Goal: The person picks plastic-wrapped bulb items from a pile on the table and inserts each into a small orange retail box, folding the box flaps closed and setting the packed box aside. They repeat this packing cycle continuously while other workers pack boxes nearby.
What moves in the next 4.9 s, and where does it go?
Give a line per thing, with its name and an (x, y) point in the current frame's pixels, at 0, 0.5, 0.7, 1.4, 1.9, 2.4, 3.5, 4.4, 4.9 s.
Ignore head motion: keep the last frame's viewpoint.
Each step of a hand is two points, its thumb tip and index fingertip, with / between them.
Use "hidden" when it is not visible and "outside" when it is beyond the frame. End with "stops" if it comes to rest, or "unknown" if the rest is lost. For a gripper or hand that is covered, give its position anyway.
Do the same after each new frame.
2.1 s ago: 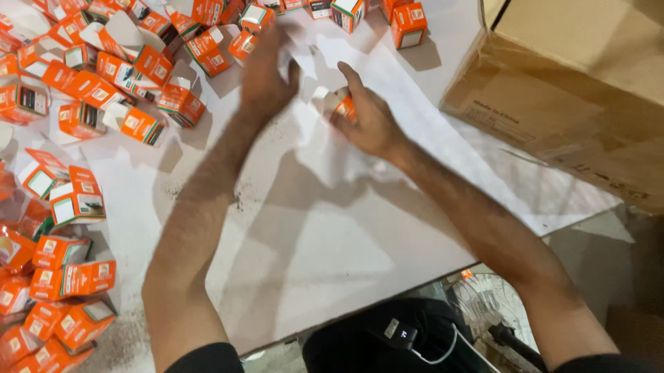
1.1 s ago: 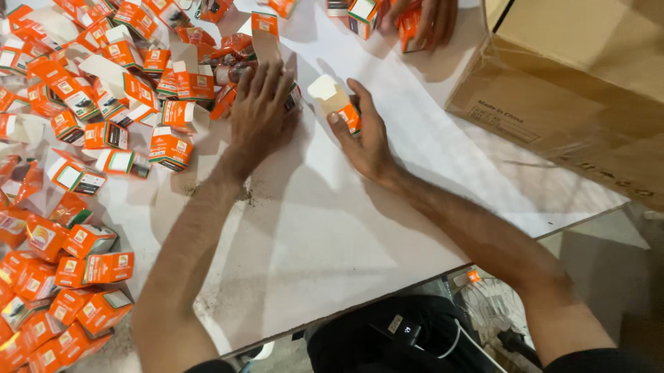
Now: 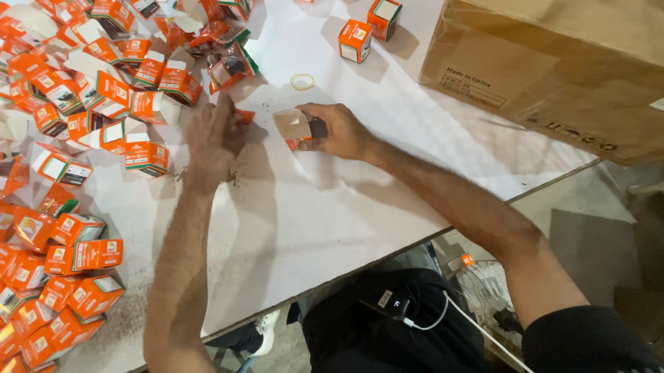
small orange retail box: (297, 128) (302, 139) (301, 140) (288, 139) (282, 146) (287, 144) (333, 48) stops
plastic-wrapped bulb: (237, 118) (280, 139) (284, 140) (285, 138) hidden hidden hidden hidden hidden
small orange retail box: (146, 156) (146, 156) (146, 156) (146, 156) (146, 156) (146, 156) (165, 150) (289, 136) (298, 136)
plastic-wrapped bulb: (230, 67) (230, 67) (230, 67) (230, 67) (230, 67) (230, 67) (230, 67) (233, 142) (284, 129)
left hand: (242, 122)/(230, 100) (288, 154)/(284, 137) (285, 163)/(286, 135) (278, 135)/(278, 135) (263, 139)/(274, 134) (282, 158)/(280, 138) (191, 143)/(160, 136) (254, 145)/(231, 134) (287, 132)/(286, 122)
right hand: (297, 149)/(291, 114) (295, 163)/(284, 127) (295, 160)/(285, 122) (284, 162)/(283, 111) (296, 156)/(280, 132) (285, 162)/(293, 128) (287, 147)/(287, 100) (290, 155)/(286, 120) (291, 152)/(285, 116)

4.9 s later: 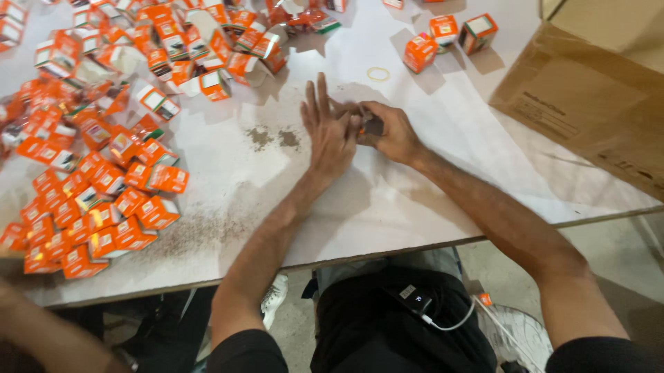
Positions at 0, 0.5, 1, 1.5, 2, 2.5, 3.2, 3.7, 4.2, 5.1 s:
small orange retail box: (367, 125) (360, 128) (353, 132) (355, 132) (358, 127) (346, 124) (358, 129) (359, 134) (422, 57) (425, 64)
small orange retail box: hidden hidden hidden hidden hidden hidden (283, 47) (283, 47) (271, 34) (282, 66)
left hand: (356, 122)/(357, 114) (355, 112)/(352, 108) (345, 114)/(346, 110) (342, 116)/(347, 109) (351, 130)/(351, 122) (330, 115)/(338, 115) (342, 129)/(345, 118) (351, 134)/(350, 125) (302, 53)/(275, 9) (308, 104)/(282, 67)
right hand: (354, 142)/(357, 108) (354, 139)/(361, 108) (356, 142)/(351, 113) (355, 145)/(354, 115) (353, 142)/(366, 112) (349, 155)/(346, 99) (354, 151)/(350, 105) (355, 151)/(350, 120) (382, 108)/(400, 48) (363, 117)/(366, 100)

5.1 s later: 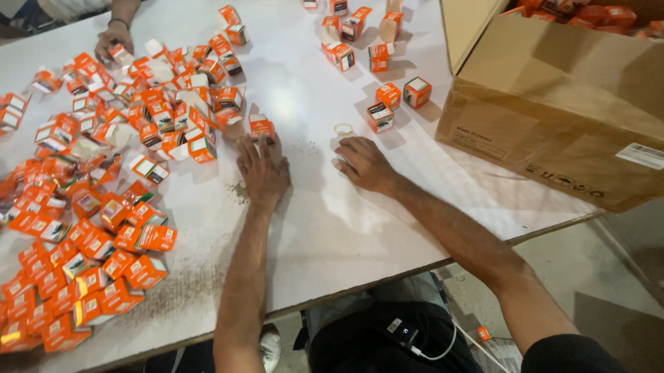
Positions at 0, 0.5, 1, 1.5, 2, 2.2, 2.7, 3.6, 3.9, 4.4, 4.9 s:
small orange retail box: (261, 128) (261, 60) (261, 60) (261, 60) (261, 60) (261, 60) hidden hidden hidden hidden hidden
small orange retail box: hidden (236, 118) (236, 118) (320, 169) (329, 153) (321, 167) (332, 176) (345, 173) (340, 168) (330, 175) (327, 173)
plastic-wrapped bulb: hidden hidden (220, 97) (292, 128) (295, 169) (278, 162) (310, 174) (327, 160) (329, 159) (323, 168) (321, 165)
left hand: (287, 158)/(262, 130) (214, 114)/(204, 100) (238, 100)/(220, 75) (313, 140)/(307, 125) (299, 168)/(298, 158) (288, 168)/(267, 147) (319, 183)/(297, 160) (326, 181)/(332, 161) (332, 178)/(332, 161) (323, 180)/(323, 166) (323, 171)/(310, 157)
right hand: (336, 165)/(336, 150) (339, 168)/(337, 157) (339, 174)/(335, 160) (327, 189)/(321, 145) (330, 170)/(338, 147) (323, 181)/(324, 157) (329, 177)/(328, 160) (335, 180)/(340, 150) (333, 185)/(332, 142) (326, 190)/(333, 143) (325, 194)/(338, 138)

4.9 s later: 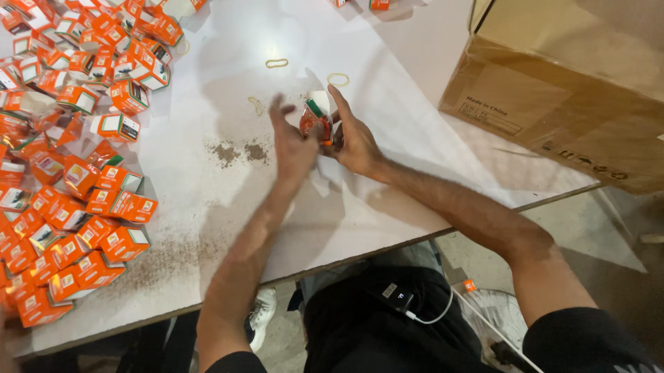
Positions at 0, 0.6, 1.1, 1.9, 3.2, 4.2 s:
left hand: (317, 126)/(303, 110) (311, 127)/(318, 120) (308, 118)/(312, 124) (320, 137)/(321, 126) (312, 138)/(318, 127) (312, 147)/(324, 133)
right hand: (320, 153)/(335, 87) (320, 147)/(322, 121) (326, 145)/(323, 123) (318, 149)/(327, 111) (318, 155)/(318, 114) (318, 155)/(317, 102)

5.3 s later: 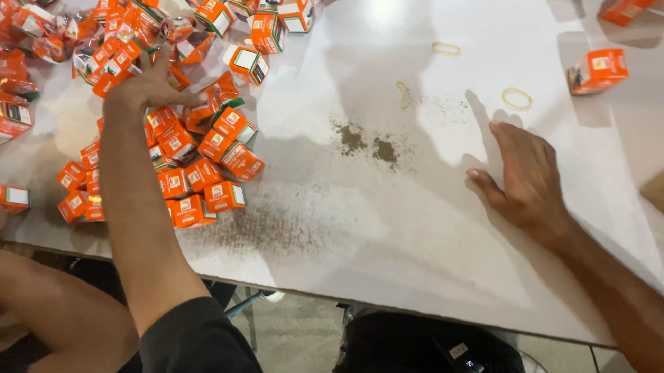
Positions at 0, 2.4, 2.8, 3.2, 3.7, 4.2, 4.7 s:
plastic-wrapped bulb: hidden (386, 146) (394, 135) stops
plastic-wrapped bulb: hidden (434, 47) (443, 52) (437, 82) stops
plastic-wrapped bulb: hidden (407, 49) (390, 74) stops
plastic-wrapped bulb: hidden (426, 2) (477, 15) stops
small orange retail box: hidden hidden hidden hidden (377, 0) (370, 5) (478, 127)
small orange retail box: hidden hidden hidden hidden (446, 25) (425, 63) (425, 63)
small orange retail box: hidden hidden hidden hidden (548, 12) (552, 84) (552, 84)
left hand: (204, 104)/(162, 38) (395, 87)/(383, 53) (342, 34)/outside outside (379, 41)/(382, 19) (378, 52)/outside (441, 158)/(482, 130)
right hand: (473, 172)/(497, 125) outside (454, 37)/(445, 26) (484, 51)/(459, 38) (507, 44)/(480, 26) (498, 99)/(483, 75) (456, 156)/(474, 111)

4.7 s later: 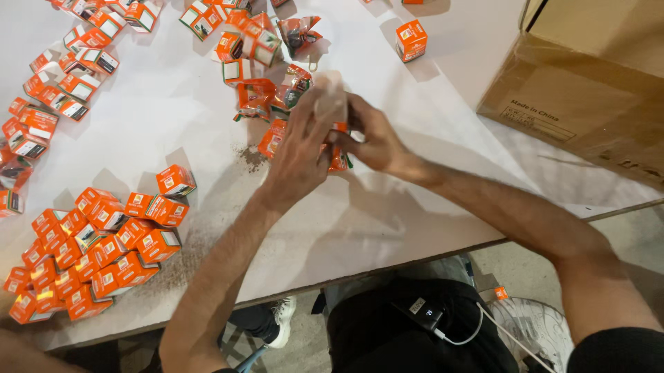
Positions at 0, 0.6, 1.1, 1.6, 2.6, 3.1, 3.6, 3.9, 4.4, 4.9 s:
plastic-wrapped bulb: (337, 157) (326, 143) (358, 140) (360, 138) hidden hidden hidden hidden hidden hidden
plastic-wrapped bulb: (273, 140) (273, 140) (273, 140) (273, 140) (273, 140) (273, 140) (273, 140) (273, 140) (296, 145) (352, 160)
small orange retail box: (332, 112) (369, 146) (372, 145) (370, 143) (373, 146) (372, 153) (454, 43) stops
small orange retail box: (239, 73) (239, 73) (239, 73) (239, 73) (239, 73) (239, 73) (235, 80) (352, 140) (365, 160) (372, 161)
left hand: (323, 146)/(330, 112) (338, 157)/(323, 142) (366, 160)/(364, 141) (359, 135)/(345, 118) (364, 157)/(365, 137) (364, 163)/(367, 155) (242, 85)/(228, 49) (344, 150)/(335, 132) (302, 147)/(296, 123) (348, 164)/(344, 148)
right hand: (332, 140)/(335, 102) (366, 170)/(368, 143) (367, 169)/(367, 132) (369, 167)/(376, 122) (368, 162)/(382, 133) (369, 168)/(369, 143) (373, 141)/(377, 100) (360, 163)/(350, 134) (361, 171)/(358, 135) (360, 172)/(354, 136)

